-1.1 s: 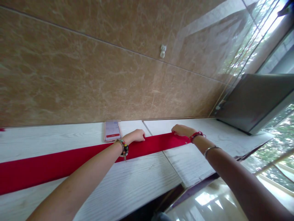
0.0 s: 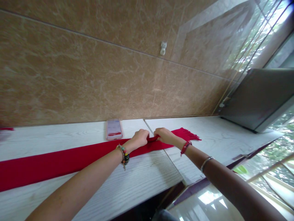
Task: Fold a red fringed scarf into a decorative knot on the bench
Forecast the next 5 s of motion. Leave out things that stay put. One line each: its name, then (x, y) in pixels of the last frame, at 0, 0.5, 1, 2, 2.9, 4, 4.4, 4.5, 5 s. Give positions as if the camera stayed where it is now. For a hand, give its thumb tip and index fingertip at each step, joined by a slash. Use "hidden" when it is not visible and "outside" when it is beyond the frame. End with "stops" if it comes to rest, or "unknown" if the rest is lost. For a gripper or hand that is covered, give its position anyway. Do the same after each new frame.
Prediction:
long red fringed scarf: (108, 150) (107, 150) (106, 151) (98, 155) (107, 158) (104, 159) (103, 160) (104, 161) (101, 162)
left hand: (144, 140)/(148, 139) (145, 140)/(146, 139) (142, 140)/(143, 139) (126, 146)/(130, 144) (120, 149)/(123, 145) (95, 156)/(97, 154) (73, 157)/(77, 157) (72, 158)/(77, 157) (52, 161)/(59, 161)
right hand: (158, 138)/(155, 138) (154, 137)/(152, 138) (148, 137)/(145, 136) (139, 143)/(136, 142) (127, 147)/(126, 147) (105, 153)/(104, 153) (99, 154)/(99, 152) (92, 156)/(92, 153) (77, 160)/(79, 157)

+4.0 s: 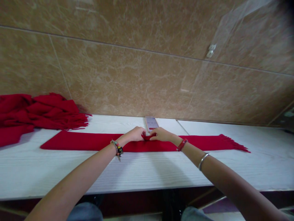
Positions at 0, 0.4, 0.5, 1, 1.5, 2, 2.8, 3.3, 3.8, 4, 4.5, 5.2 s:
left hand: (144, 141)/(145, 139) (131, 137)/(133, 138) (130, 138)/(133, 138) (121, 137)/(124, 138) (114, 138)/(115, 140) (105, 140)/(107, 140) (87, 141)/(90, 141) (72, 142)/(74, 142) (63, 146)/(67, 143) (64, 145)/(67, 143) (71, 143)/(74, 143) (54, 143)/(62, 138)
right hand: (151, 140)/(150, 139) (147, 140)/(146, 138) (143, 140)/(142, 138) (134, 140)/(133, 138) (126, 141)/(126, 139) (116, 140)/(116, 139) (104, 141)/(104, 140) (98, 142)/(98, 141) (87, 143)/(87, 142) (83, 147)/(83, 143) (78, 144)/(79, 143) (104, 142)/(103, 139)

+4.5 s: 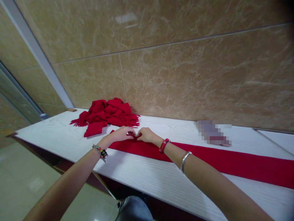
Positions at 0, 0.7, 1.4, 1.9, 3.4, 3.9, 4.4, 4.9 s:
long red fringed scarf: (214, 160) (213, 159) (216, 157) (223, 156) (218, 153) (225, 157) (213, 157) (207, 136)
left hand: (133, 138)/(134, 138) (121, 135)/(125, 132) (174, 149)/(174, 139) (216, 160)/(209, 149) (292, 181)/(280, 166) (271, 172)/(269, 162) (158, 141)/(157, 135) unknown
right hand: (138, 140)/(137, 139) (159, 143)/(156, 139) (236, 162)/(224, 147) outside outside outside (279, 158)/(272, 154) (290, 140)/(278, 138)

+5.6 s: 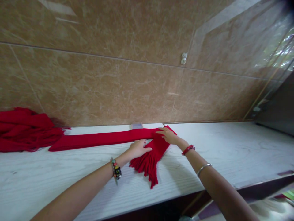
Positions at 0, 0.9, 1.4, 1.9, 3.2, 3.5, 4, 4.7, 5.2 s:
long red fringed scarf: (136, 135) (138, 134) (139, 143) (142, 141) (141, 143) (142, 142) (142, 141) (143, 141) (145, 141)
left hand: (151, 149)/(150, 147) (129, 139)/(128, 131) (107, 152)/(113, 144) (128, 144)/(131, 135) (174, 141)/(177, 141) (173, 141)/(177, 139) (174, 140)/(177, 140) (175, 140)/(178, 140) (188, 139)/(188, 141)
right hand: (163, 136)/(157, 133) (187, 130)/(179, 131) (188, 131)/(187, 133) (175, 132)/(170, 127) (206, 139)/(199, 137) (206, 137)/(200, 138) (207, 137)/(204, 138) (201, 139)/(197, 137) (198, 139)/(194, 140)

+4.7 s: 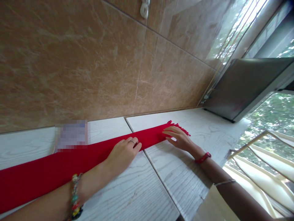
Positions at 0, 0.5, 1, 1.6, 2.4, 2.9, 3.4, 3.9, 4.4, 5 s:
long red fringed scarf: (71, 166) (74, 164) (71, 164) (71, 165) (71, 165) (72, 165) (73, 167) (70, 171) (53, 176) (38, 181)
left hand: (133, 148)/(139, 146) (151, 143)/(152, 144) (150, 143)/(151, 144) (148, 144)/(153, 146) (149, 147)/(161, 144) (156, 153)/(160, 145) (157, 155)/(157, 144) (140, 167)/(142, 152) (97, 199)/(107, 173) (68, 190)/(78, 184)
right hand: (167, 138)/(162, 135) (163, 140)/(159, 140) (166, 136)/(164, 139) (171, 134)/(170, 137) (180, 132)/(177, 134) (169, 135)/(163, 129) (164, 133)/(159, 126) (165, 132)/(161, 126) (123, 157)/(118, 144) (108, 165)/(104, 164)

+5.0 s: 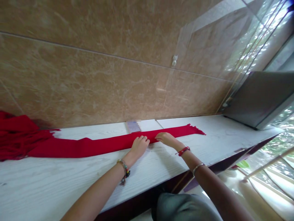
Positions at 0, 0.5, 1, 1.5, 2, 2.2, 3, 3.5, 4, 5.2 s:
right hand: (157, 139)/(154, 139) (160, 138)/(159, 139) (160, 140)/(157, 141) (158, 138)/(157, 140) (158, 140)/(158, 142) (159, 139)/(158, 141) (159, 146)/(156, 138) (162, 138)/(158, 133) unknown

